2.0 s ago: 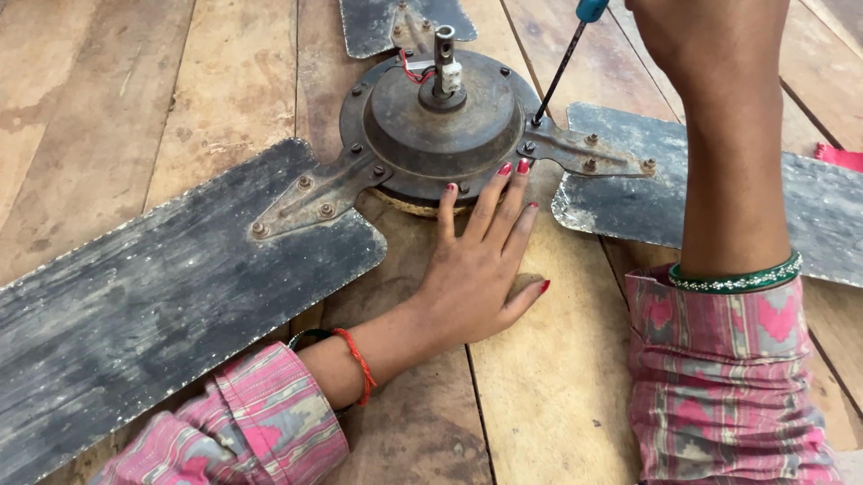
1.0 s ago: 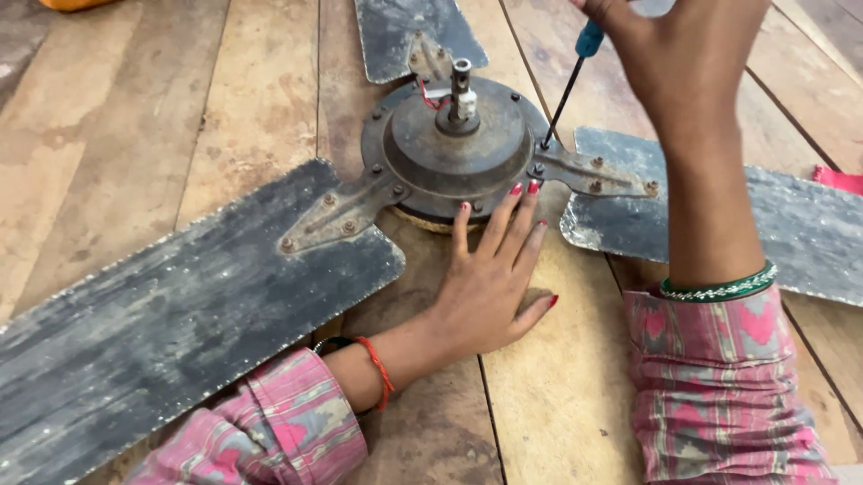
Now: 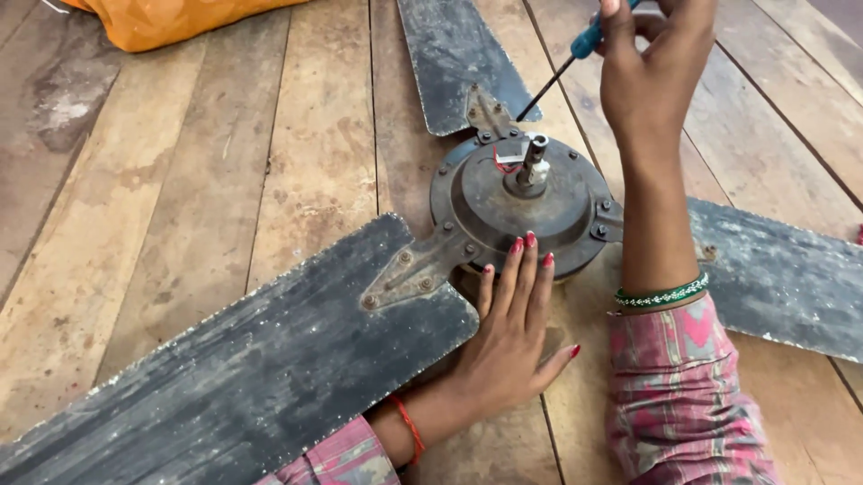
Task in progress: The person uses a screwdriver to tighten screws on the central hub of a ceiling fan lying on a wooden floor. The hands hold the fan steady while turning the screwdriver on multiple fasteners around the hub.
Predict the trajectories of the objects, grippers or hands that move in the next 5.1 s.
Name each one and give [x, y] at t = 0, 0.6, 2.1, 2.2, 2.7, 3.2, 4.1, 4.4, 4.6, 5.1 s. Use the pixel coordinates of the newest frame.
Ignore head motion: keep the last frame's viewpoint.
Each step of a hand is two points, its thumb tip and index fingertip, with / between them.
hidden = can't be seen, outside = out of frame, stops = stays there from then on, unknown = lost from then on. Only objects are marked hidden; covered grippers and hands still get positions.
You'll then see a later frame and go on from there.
blue-handled screwdriver: [584, 44] [564, 54] [544, 69] [544, 68] [540, 69] [545, 72] [521, 58] [499, 46] [498, 47] [515, 39]
left hand: [576, 352]/[543, 257] [577, 354]/[556, 261] [570, 355]/[549, 264] [571, 354]/[549, 265] [568, 378]/[551, 278] [544, 201]/[498, 135] [543, 176]/[540, 123] [548, 177]/[540, 122] [557, 175]/[543, 123] [492, 93]/[489, 85]
right hand: outside [583, 16]/outside [567, 35]/outside [566, 34]/outside [559, 33]/outside [558, 35]/outside [531, 27]/outside [492, 17]/outside [480, 16]/outside outside

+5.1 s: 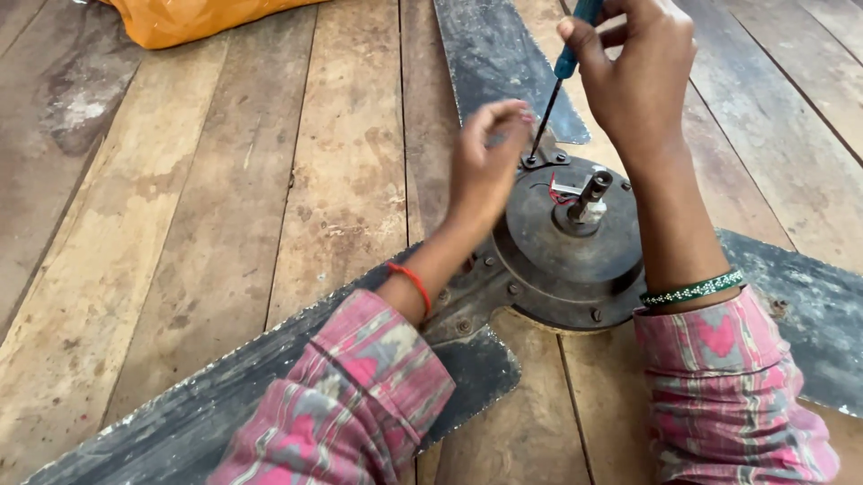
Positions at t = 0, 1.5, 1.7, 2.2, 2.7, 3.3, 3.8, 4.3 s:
blue-handled screwdriver: [565, 65] [563, 75] [562, 74] [551, 70] [552, 71] [556, 72] [569, 68] [633, 75]
left hand: [533, 119]/[527, 107] [543, 123]/[543, 117] [544, 121]/[544, 116] [535, 120]/[543, 113] [538, 120]/[543, 114] [540, 119]/[544, 115] [537, 117]/[535, 107] [581, 161]/[584, 156]
right hand: [573, 22]/[596, 12] [569, 22]/[602, 27] [563, 22]/[598, 25] [561, 22]/[571, 0] [556, 34]/outside [545, 36]/[591, 21] [576, 37]/[603, 8] [664, 43]/[695, 25]

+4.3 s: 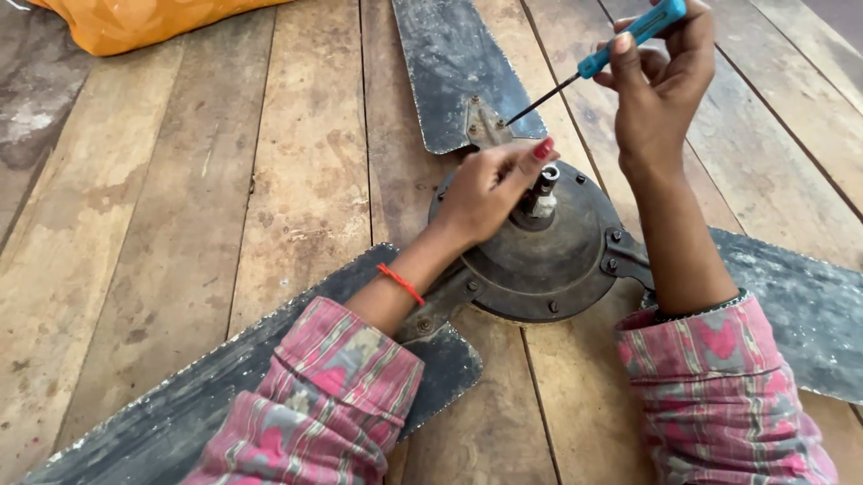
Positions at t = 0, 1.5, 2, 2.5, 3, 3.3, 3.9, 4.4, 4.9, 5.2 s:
blue-handled screwdriver: [593, 65] [623, 77] [598, 81] [571, 66] [541, 64] [514, 62] [517, 59] [517, 62] [520, 61] [525, 66]
left hand: [544, 152]/[549, 147] [550, 226]/[545, 186] [551, 212]/[547, 172] [525, 145]/[523, 133] [519, 108]/[512, 100] [517, 101]/[513, 96] [507, 102]/[515, 94] [511, 106]/[518, 97] [516, 109]/[516, 103] [515, 113]/[519, 103]
right hand: [621, 32]/[652, 13] [662, 56]/outside [619, 60]/outside [580, 37]/outside [540, 41]/[558, 6] [500, 35]/outside [514, 15]/outside [515, 25]/outside [504, 37]/outside [507, 42]/outside

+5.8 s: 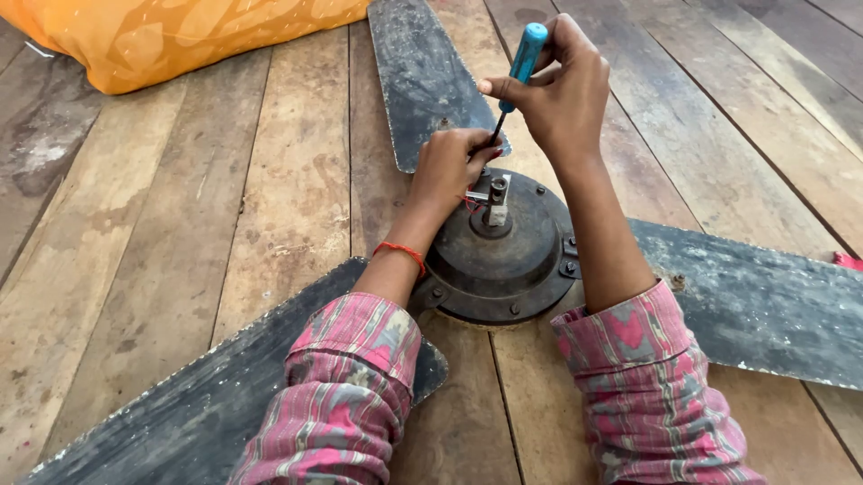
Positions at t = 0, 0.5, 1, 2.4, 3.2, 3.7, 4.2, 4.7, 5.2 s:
blue-handled screwdriver: [508, 101] [498, 88] [501, 93] [608, 164] [571, 210] [578, 206] [572, 213] [570, 216] [579, 223]
left hand: [499, 148]/[499, 142] [492, 142]/[498, 136] [488, 143]/[496, 139] [532, 362]/[519, 277] [558, 430]/[520, 330] stops
right hand: [478, 80]/[534, 63] [499, 81]/[521, 15] [498, 75]/[543, 2] [654, 141]/[638, 121] [587, 192]/[619, 127] [595, 189]/[621, 132] [576, 191]/[611, 139] [566, 197]/[611, 175] [589, 204]/[630, 173]

